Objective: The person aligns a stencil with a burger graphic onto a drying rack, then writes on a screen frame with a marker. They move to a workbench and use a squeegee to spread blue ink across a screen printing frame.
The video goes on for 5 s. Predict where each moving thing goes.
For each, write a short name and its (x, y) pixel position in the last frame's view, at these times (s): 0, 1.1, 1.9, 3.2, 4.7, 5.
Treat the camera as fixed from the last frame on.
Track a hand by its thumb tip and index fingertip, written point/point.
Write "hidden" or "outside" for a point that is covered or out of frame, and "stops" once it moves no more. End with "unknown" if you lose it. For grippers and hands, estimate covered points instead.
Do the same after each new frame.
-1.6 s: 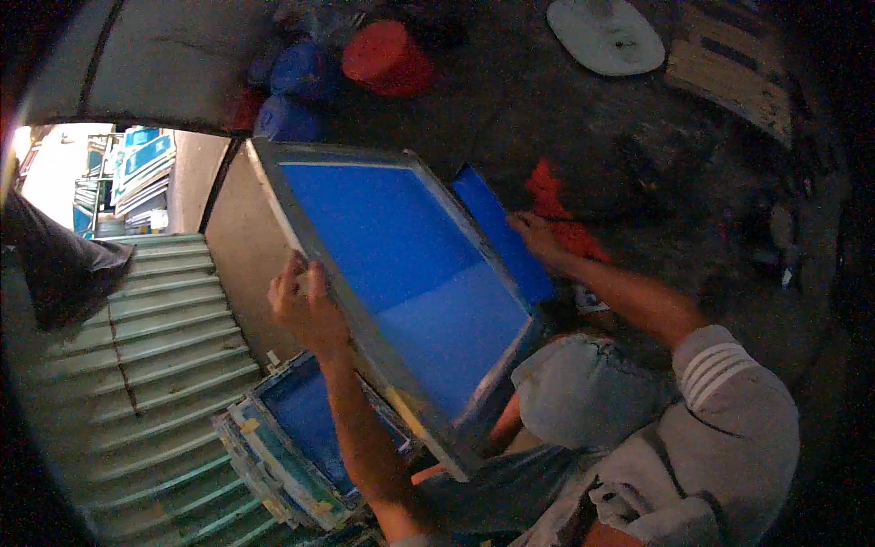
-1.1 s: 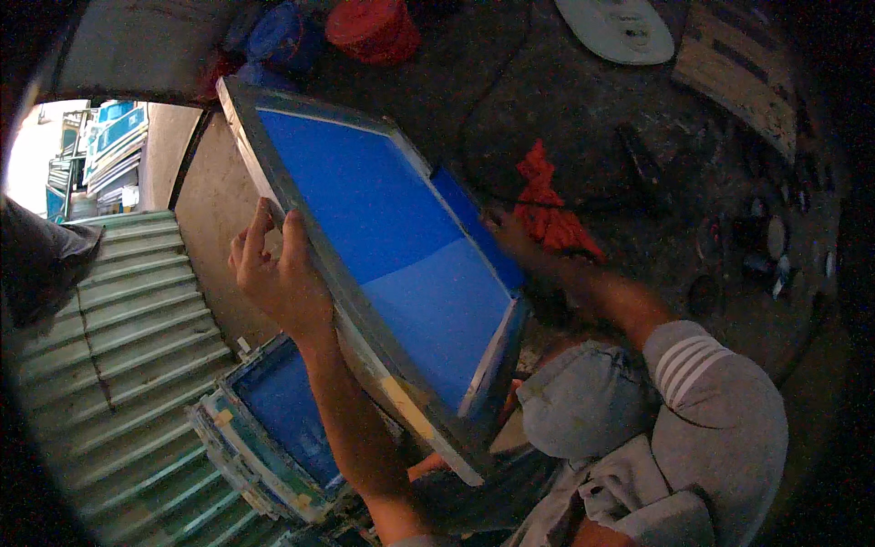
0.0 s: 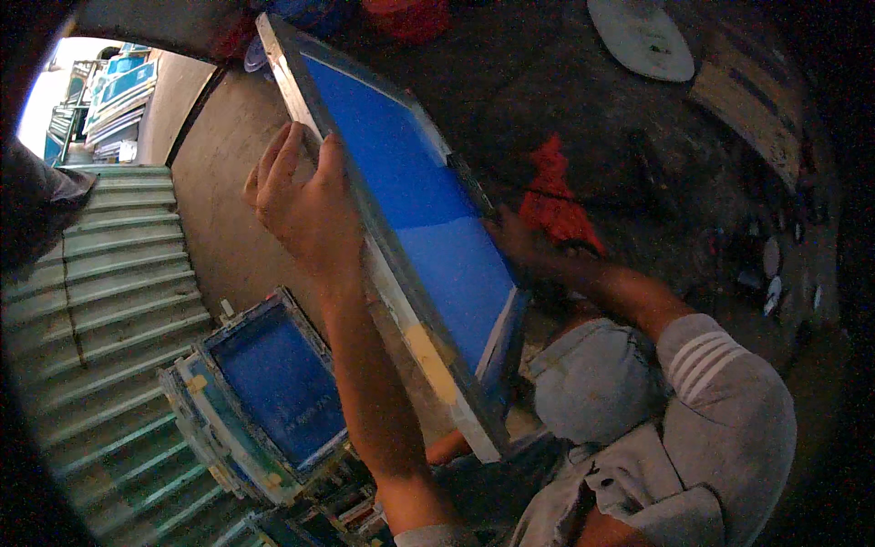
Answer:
large screen printing frame with blue mesh: (407, 219) (405, 222) (412, 219) (410, 216) (423, 201) (422, 196)
blue-coated metal scoop coater (squeegee): (485, 219) (478, 217) (449, 219) (421, 237) (474, 188) (474, 186)
right hand: (483, 222)/(493, 211) (482, 219)/(494, 210) (441, 219)/(457, 211) (424, 201)/(422, 217) (480, 176)/(475, 163) (479, 176)/(477, 161)

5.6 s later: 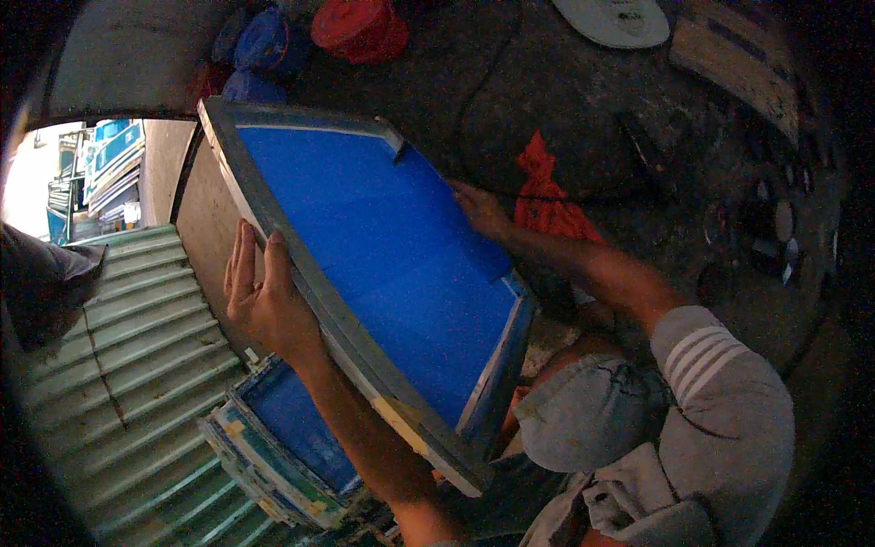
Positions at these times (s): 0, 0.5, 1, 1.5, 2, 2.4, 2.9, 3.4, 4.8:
large screen printing frame with blue mesh: (383, 260) (380, 260) (377, 256) (375, 261) (381, 265) (379, 272) (397, 285) (403, 291) (405, 294)
blue-coated metal scoop coater (squeegee): (451, 216) (397, 244) (344, 258) (506, 183) (573, 184) (588, 189) (576, 181) (573, 163) (570, 177)
left hand: (273, 239)/(245, 226) (250, 245)/(241, 227) (247, 250)/(242, 228) (248, 267)/(238, 241) (261, 307)/(266, 268) (284, 334)/(258, 303) (305, 361)/(280, 325) (332, 390)/(292, 348) (343, 368)/(338, 364)
right hand: (453, 196)/(448, 182) (400, 213)/(390, 198) (329, 221)/(319, 219) (518, 151)/(499, 150) (593, 156)/(577, 155) (602, 162)/(586, 164) (592, 154)/(576, 156) (590, 140)/(575, 143) (585, 153)/(575, 154)

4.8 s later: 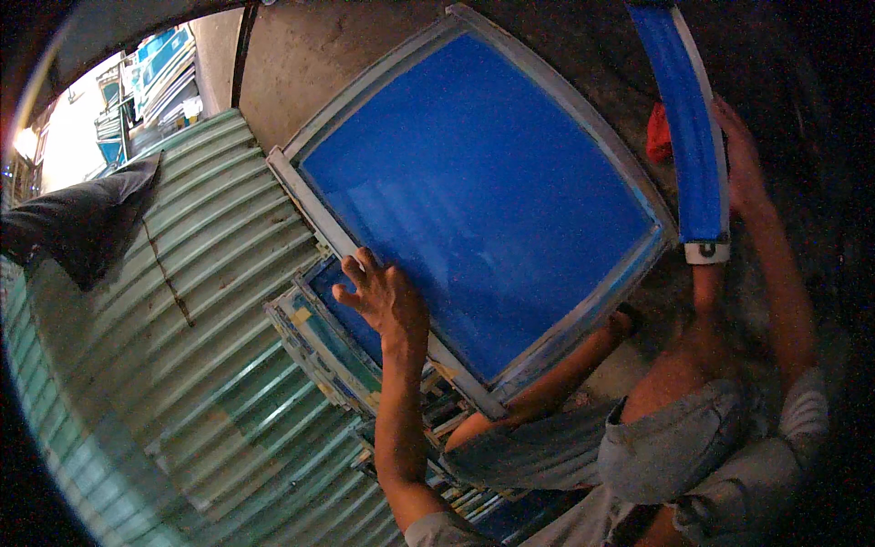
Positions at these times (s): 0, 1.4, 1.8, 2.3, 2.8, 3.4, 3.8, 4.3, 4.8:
blue-coated metal scoop coater (squeegee): (692, 120) (702, 119) (698, 119) (703, 117) (700, 118) (702, 116) (701, 115) (707, 107) (717, 101)
left hand: (398, 280)/(393, 275) (366, 288)/(367, 294) (323, 313)/(333, 315) (319, 323)/(319, 316) (335, 306)/(341, 293) (335, 299)/(344, 288) (328, 319)/(331, 316) (360, 371)/(362, 369) (375, 344)/(374, 340)
right hand: (717, 103)/(703, 94) (721, 104)/(702, 97) (717, 98)/(698, 91) (723, 98)/(697, 97) (722, 100)/(698, 101) (724, 99)/(703, 95) (728, 107)/(704, 87) (728, 107)/(716, 86) (737, 95)/(713, 88)

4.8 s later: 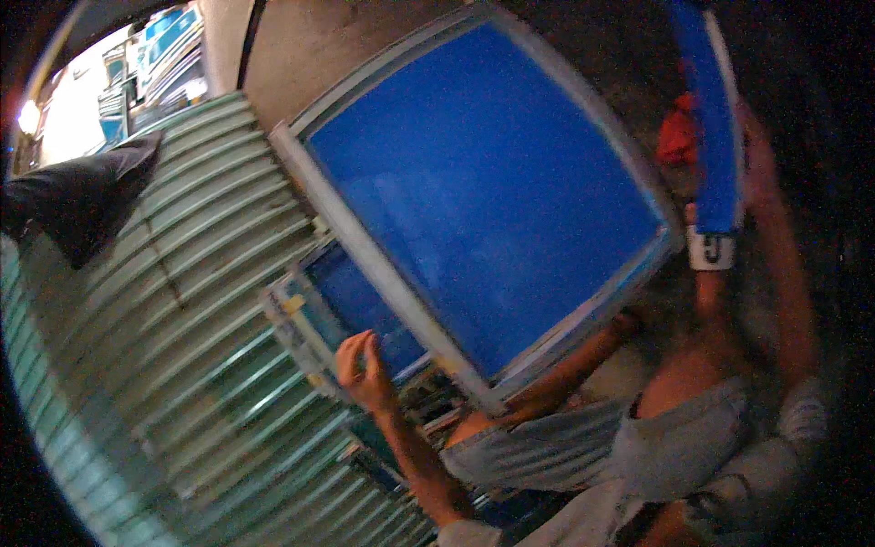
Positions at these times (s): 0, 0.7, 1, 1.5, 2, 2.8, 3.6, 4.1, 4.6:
blue-coated metal scoop coater (squeegee): (715, 114) (715, 123) (708, 115) (720, 131) (720, 129) (724, 129) (734, 119) (725, 118) (741, 128)
left hand: (369, 338)/(368, 334) (367, 348)/(362, 343) (392, 322)/(385, 320) (387, 310)/(372, 302) (403, 289)/(394, 279) (379, 289)/(383, 291) (352, 390)/(343, 385) (371, 309)/(367, 290) (360, 292)/(358, 273)
right hand: (734, 109)/(712, 101) (724, 145)/(705, 121) (740, 113)/(717, 102) (744, 107)/(718, 100) (751, 113)/(727, 105) (748, 107)/(726, 97) (757, 108)/(736, 96) (752, 116)/(731, 96) (772, 126)/(753, 106)

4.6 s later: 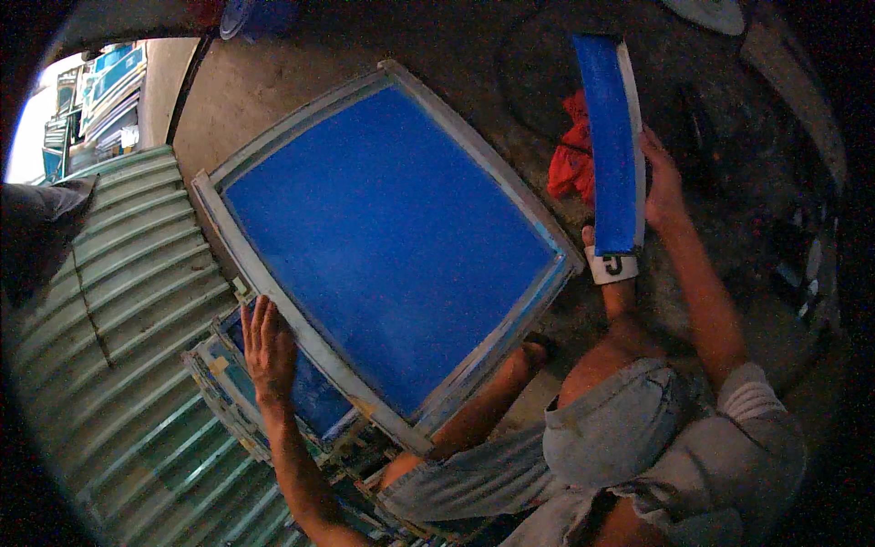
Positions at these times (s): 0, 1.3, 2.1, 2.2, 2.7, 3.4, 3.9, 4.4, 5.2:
large screen printing frame with blue mesh: (388, 246) (372, 239) (382, 234) (380, 233) (381, 232) (380, 230) (396, 227) (409, 213) (404, 211)
blue-coated metal scoop coater (squeegee): (614, 144) (568, 140) (473, 134) (469, 136) (467, 140) (436, 142) (406, 145) (358, 137) (393, 114)
left hand: (273, 327)/(270, 308) (246, 287)/(253, 290) (236, 311)/(227, 283) (236, 310)/(228, 283) (243, 311)/(233, 283) (258, 288)/(244, 259) (292, 261)/(277, 234) (310, 234)/(292, 207) (289, 217)/(318, 207)
right hand: (643, 133)/(626, 121) (586, 125)/(573, 117) (474, 117)/(472, 106) (471, 119)/(469, 108) (468, 120)/(467, 109) (435, 116)/(432, 106) (407, 109)/(400, 99) (352, 89)/(340, 97) (398, 54)/(377, 58)

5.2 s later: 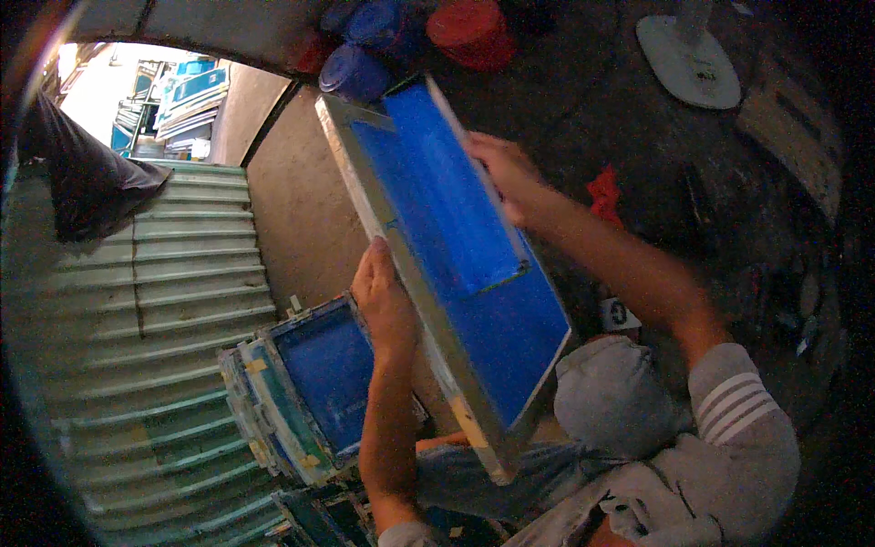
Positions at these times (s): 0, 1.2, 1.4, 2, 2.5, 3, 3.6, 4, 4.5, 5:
large screen printing frame with blue mesh: (454, 263) (435, 250) (434, 250) (437, 254) (428, 270) (450, 261) (441, 257) (433, 251) (426, 250) (441, 250)
blue-coated metal scoop coater (squeegee): (457, 185) (536, 245) (534, 246) (514, 263) (484, 275) (477, 274) (549, 204) (527, 226) (514, 228) (451, 235)
left hand: (376, 242)/(395, 241) (302, 236)/(336, 245) (305, 236)/(337, 244) (330, 223)/(359, 234) (342, 204)/(376, 219) (361, 186)/(394, 201) (318, 223)/(331, 214) (303, 247)/(307, 227) (303, 239)/(313, 220) (329, 214)/(343, 211)
right hand: (465, 142)/(450, 141) (541, 235)/(536, 225) (541, 235)/(537, 225) (524, 247)/(520, 232) (498, 248)/(493, 232) (489, 240)/(477, 228) (560, 188)/(548, 183) (534, 210)/(527, 202) (525, 210)/(520, 202) (454, 209)/(448, 199)

